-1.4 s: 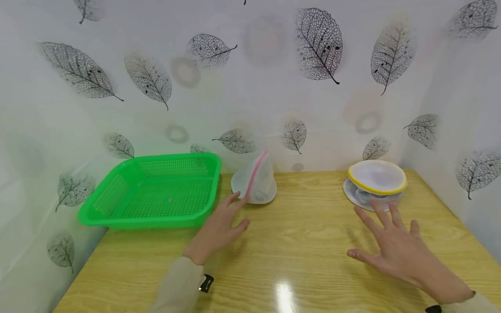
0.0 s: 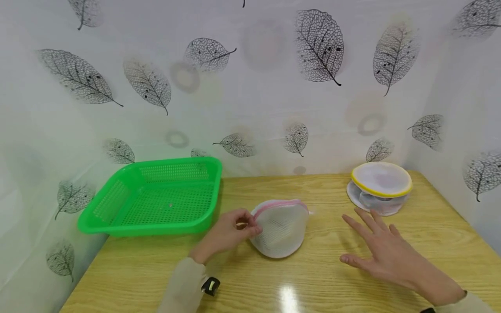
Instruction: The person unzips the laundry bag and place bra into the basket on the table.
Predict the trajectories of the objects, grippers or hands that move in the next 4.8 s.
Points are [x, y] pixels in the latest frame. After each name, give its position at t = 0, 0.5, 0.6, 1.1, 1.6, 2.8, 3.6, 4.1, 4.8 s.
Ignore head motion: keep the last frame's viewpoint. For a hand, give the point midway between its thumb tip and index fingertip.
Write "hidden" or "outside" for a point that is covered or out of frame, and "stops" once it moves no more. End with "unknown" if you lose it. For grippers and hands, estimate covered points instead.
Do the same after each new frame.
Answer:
white mesh laundry bag with pink zipper: [279, 228] [281, 228] [281, 227] [281, 225] [284, 218] stops
left hand: [257, 229] [259, 216] [259, 215] [262, 213] [284, 216] [287, 217] [285, 214] [288, 215] [291, 222]
right hand: [342, 237] [327, 227] [320, 223] [303, 216] [304, 212] [303, 217] [302, 229] [311, 234] [307, 226]

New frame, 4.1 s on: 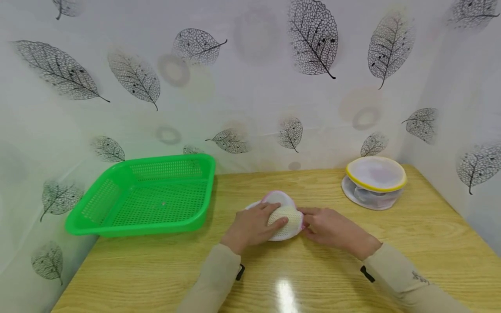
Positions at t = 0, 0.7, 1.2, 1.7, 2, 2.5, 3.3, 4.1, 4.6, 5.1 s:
left hand: [283, 212] [285, 219] [285, 221] [284, 222] [283, 221] [288, 217] [288, 218] unknown
right hand: [305, 231] [301, 223] [304, 222] [310, 225] [307, 230] [300, 232] [304, 228] [306, 224] [307, 222] [309, 221]

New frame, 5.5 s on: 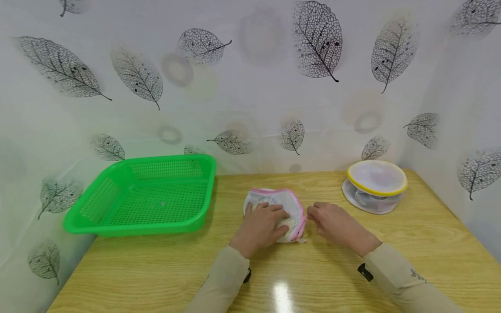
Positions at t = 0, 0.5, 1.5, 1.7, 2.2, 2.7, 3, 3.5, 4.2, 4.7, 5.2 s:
white mesh laundry bag with pink zipper: [276, 214] [276, 214] [281, 206] stops
left hand: [288, 222] [288, 222] [282, 223] [287, 230] [287, 231] [288, 233] [286, 233] [282, 233] [279, 233] [277, 233] [274, 232]
right hand: [311, 220] [311, 219] [305, 226] [304, 228] [304, 225] [303, 223] [303, 222] [307, 221] [312, 221] stops

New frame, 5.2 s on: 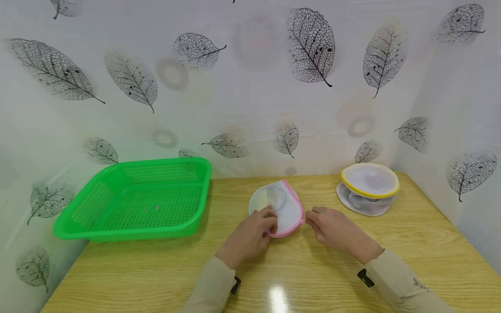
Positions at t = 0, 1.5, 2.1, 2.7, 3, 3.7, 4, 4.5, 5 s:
left hand: [270, 234] [281, 231] [280, 235] [280, 236] [278, 237] stops
right hand: [309, 224] [297, 235] [299, 236] [300, 235] [302, 234] [303, 234] stops

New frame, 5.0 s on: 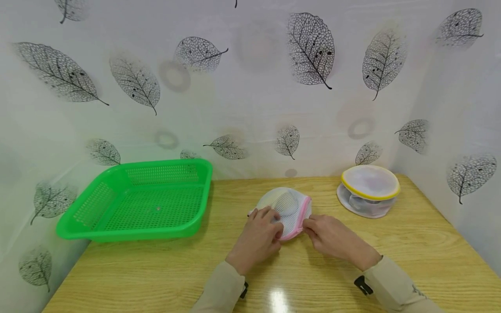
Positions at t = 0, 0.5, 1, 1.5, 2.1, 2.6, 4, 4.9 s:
left hand: [276, 241] [275, 240] [282, 230] [281, 231] [280, 234] stops

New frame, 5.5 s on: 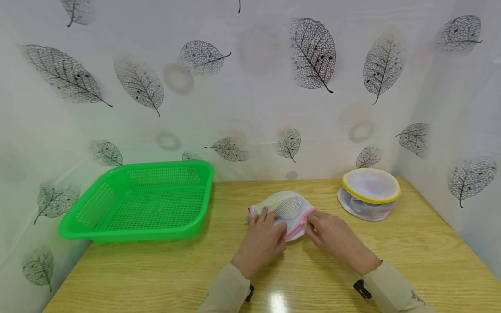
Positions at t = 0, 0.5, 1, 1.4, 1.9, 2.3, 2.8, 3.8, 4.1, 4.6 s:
right hand: [310, 229] [311, 227] [312, 226] [312, 223] [314, 221] [319, 219] [321, 218] [326, 217] stops

